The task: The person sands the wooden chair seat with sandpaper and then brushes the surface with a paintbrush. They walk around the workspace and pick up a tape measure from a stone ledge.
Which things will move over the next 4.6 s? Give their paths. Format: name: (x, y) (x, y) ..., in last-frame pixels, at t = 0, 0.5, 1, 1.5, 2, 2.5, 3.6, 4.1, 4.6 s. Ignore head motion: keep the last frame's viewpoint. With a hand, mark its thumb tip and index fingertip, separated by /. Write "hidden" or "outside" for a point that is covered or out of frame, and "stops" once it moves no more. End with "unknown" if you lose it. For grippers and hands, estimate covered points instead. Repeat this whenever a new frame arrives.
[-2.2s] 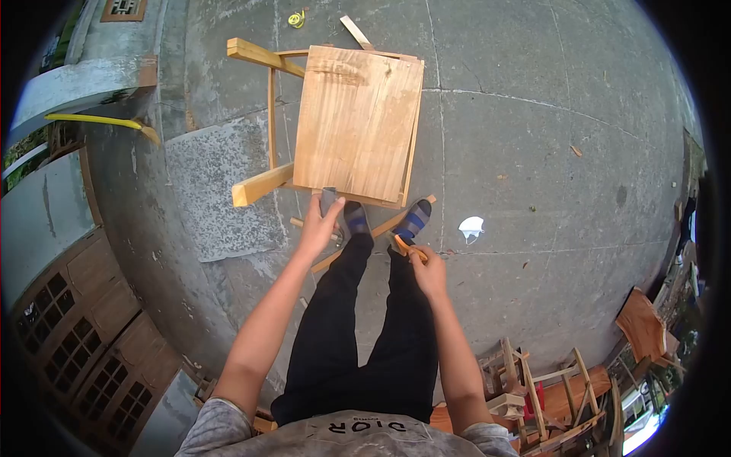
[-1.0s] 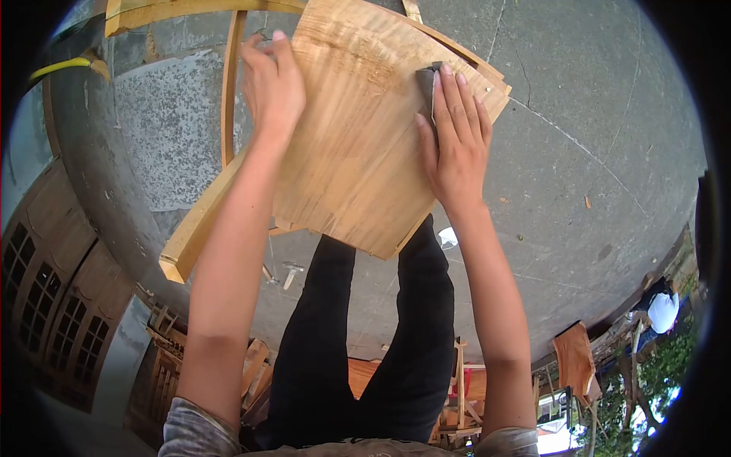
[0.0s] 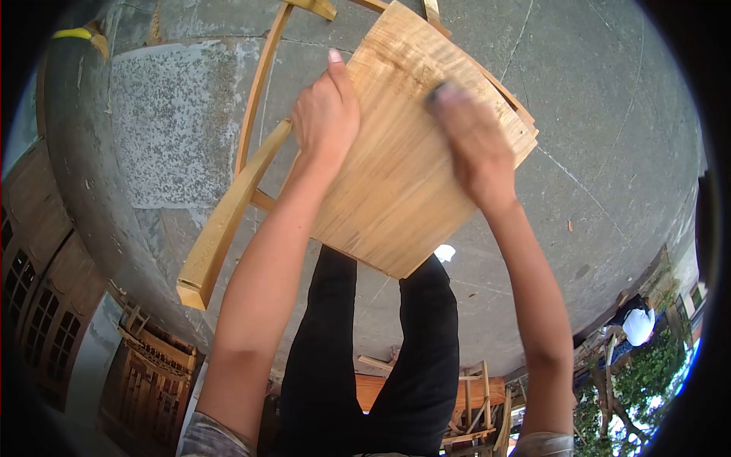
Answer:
folded dark gray sandpaper: (441, 97) (403, 128) (429, 147) (445, 108) (438, 70) (438, 105) (431, 82) (438, 136) (440, 120)
left hand: (337, 57)/(344, 98) (341, 54)/(343, 95) (342, 56)/(346, 98) (347, 56)/(353, 92) (357, 55)/(357, 86) (353, 49)/(353, 80) (347, 43)/(350, 68) (354, 22)/(351, 48) (351, 26)/(351, 54)
right hand: (453, 141)/(428, 109) (445, 134)/(423, 101) (440, 176)/(427, 141) (439, 141)/(442, 102) (424, 103)/(435, 61) (413, 142)/(433, 99) (386, 120)/(427, 75) (404, 158)/(438, 118) (407, 156)/(438, 110)

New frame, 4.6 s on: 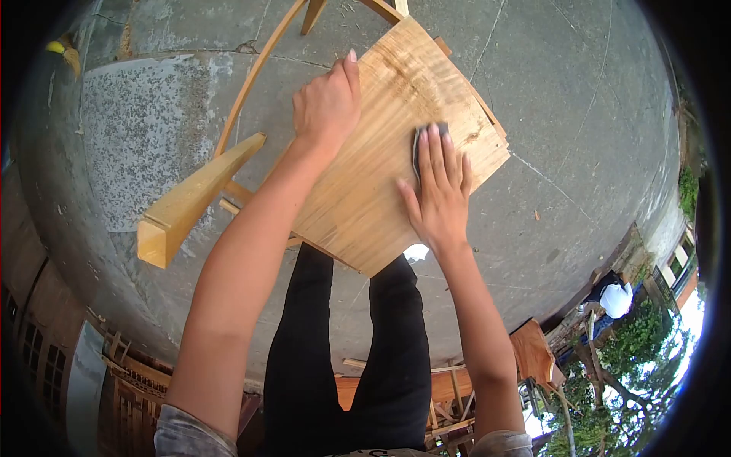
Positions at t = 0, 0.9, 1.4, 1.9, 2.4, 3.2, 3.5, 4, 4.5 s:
folded dark gray sandpaper: (428, 144) (409, 65) (430, 147) (484, 174) (409, 225) (419, 169) (450, 148) (452, 104) (433, 137)
left hand: (352, 58)/(345, 81) (352, 59)/(344, 80) (368, 57)/(348, 75) (416, 99)/(355, 73) (409, 89)/(355, 63) (407, 92)/(356, 79) (369, 80)/(346, 86) (368, 74)/(352, 93) (374, 67)/(357, 81)
right hand: (400, 177)/(426, 135) (381, 102)/(403, 63) (405, 173)/(431, 138) (454, 188)/(489, 165) (390, 255)/(411, 219) (400, 200)/(413, 163) (417, 173)/(429, 139) (436, 125)/(455, 93) (417, 157)/(438, 126)

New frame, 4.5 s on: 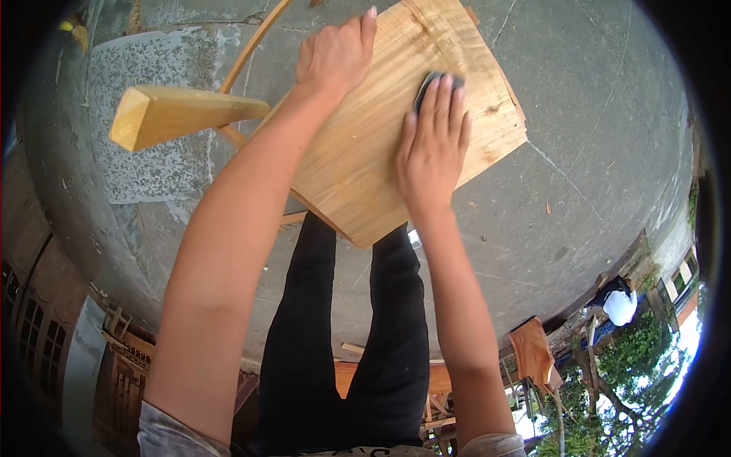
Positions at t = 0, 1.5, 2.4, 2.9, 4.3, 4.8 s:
folded dark gray sandpaper: (436, 90) (354, 48) (322, 51) (325, 42) (337, 37) (367, 50)
left hand: (373, 17)/(356, 36) (301, 33)/(303, 54) (270, 46)/(278, 64) (270, 50)/(276, 67) (304, 60)/(266, 71) (297, 59)/(262, 65)
right hand: (418, 110)/(442, 78) (333, 78)/(354, 35) (301, 86)/(322, 41) (298, 77)/(323, 32) (311, 73)/(335, 27) (348, 90)/(357, 37)

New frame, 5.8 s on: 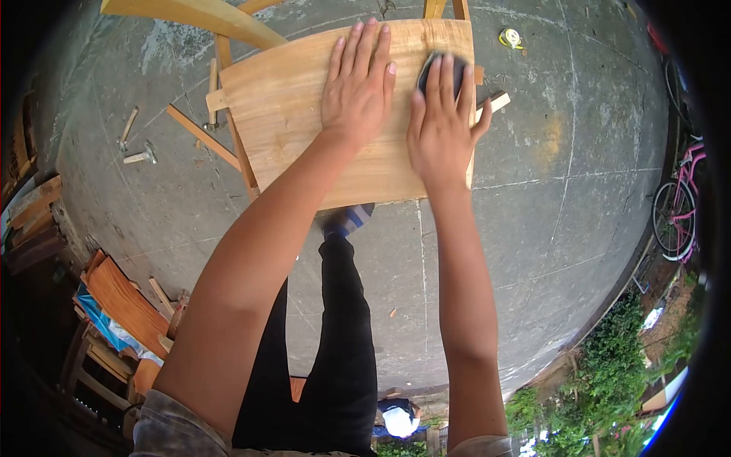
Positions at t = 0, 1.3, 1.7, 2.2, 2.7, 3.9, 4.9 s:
folded dark gray sandpaper: (442, 75) (422, 133) (423, 154) (453, 88) (427, 163) (436, 95) (404, 154)
left hand: (395, 67)/(387, 28) (389, 83)/(384, 45) (396, 110)/(392, 69) (404, 125)/(409, 87) (407, 119)/(415, 79) (393, 106)/(392, 60) unknown
right hand: (418, 100)/(435, 69) (401, 159)/(421, 125) (400, 172)/(419, 137) (425, 102)/(452, 73) (399, 184)/(420, 152) (418, 109)/(443, 79) (383, 168)/(404, 135)

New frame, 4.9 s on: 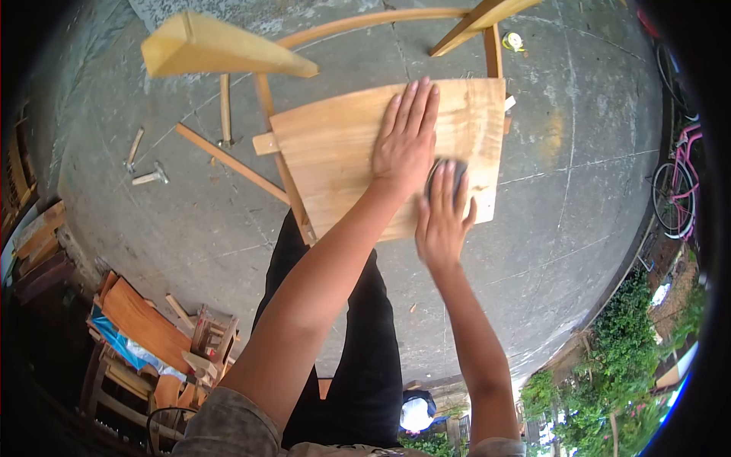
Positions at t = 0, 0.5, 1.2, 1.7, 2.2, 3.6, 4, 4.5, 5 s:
folded dark gray sandpaper: (445, 179) (483, 120) (464, 218) (483, 225) (462, 243) (243, 246) (248, 242) (274, 243) (294, 249)
orange-handled paintbrush: hidden hidden hidden hidden hidden (310, 181) (299, 186) (322, 299) (398, 277)
right hand: (429, 192)/(444, 162) (463, 138)/(477, 108) (439, 229)/(464, 206) (460, 243)/(476, 221) (452, 261)/(466, 241) (306, 185)/(323, 181) (294, 196)/(305, 192) (319, 302)/(323, 298) (393, 286)/(398, 280)

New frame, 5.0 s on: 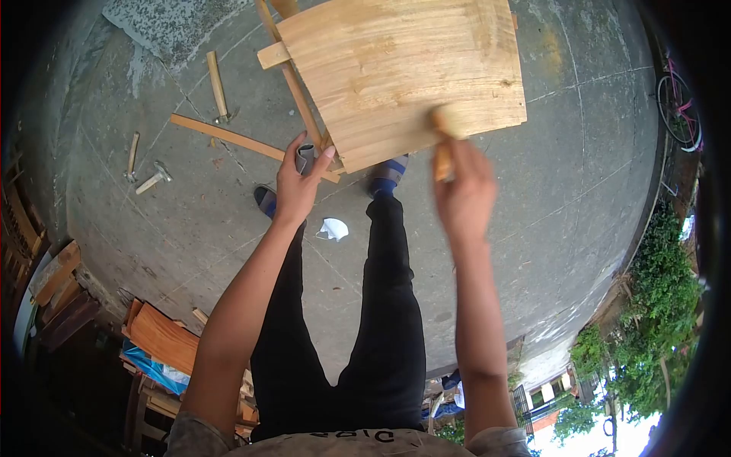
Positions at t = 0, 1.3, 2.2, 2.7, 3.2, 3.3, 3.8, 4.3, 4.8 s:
folded dark gray sandpaper: (305, 159) (318, 155) (299, 118) (299, 122) (302, 126) (302, 127) (295, 143) (309, 174) (310, 171)
orange-handled paintbrush: (444, 139) (582, 70) outside (501, 6) (300, 46) outside (318, 24) (279, 141) (324, 144)
left hand: (331, 152)/(306, 140) (352, 149)/(326, 135) (335, 112)/(320, 105) (329, 117)/(317, 106) (331, 122)/(309, 106) (330, 124)/(302, 104) (317, 142)/(288, 115) (315, 180)/(302, 165) (324, 176)/(317, 164)
right hand: (442, 156)/(445, 142) (551, 71)/(554, 65) (510, 4)/outside (499, 23)/(496, 13) (348, 14)/(341, 5) outside (320, 22)/(323, 12) (287, 155)/(281, 135) (336, 158)/(333, 145)

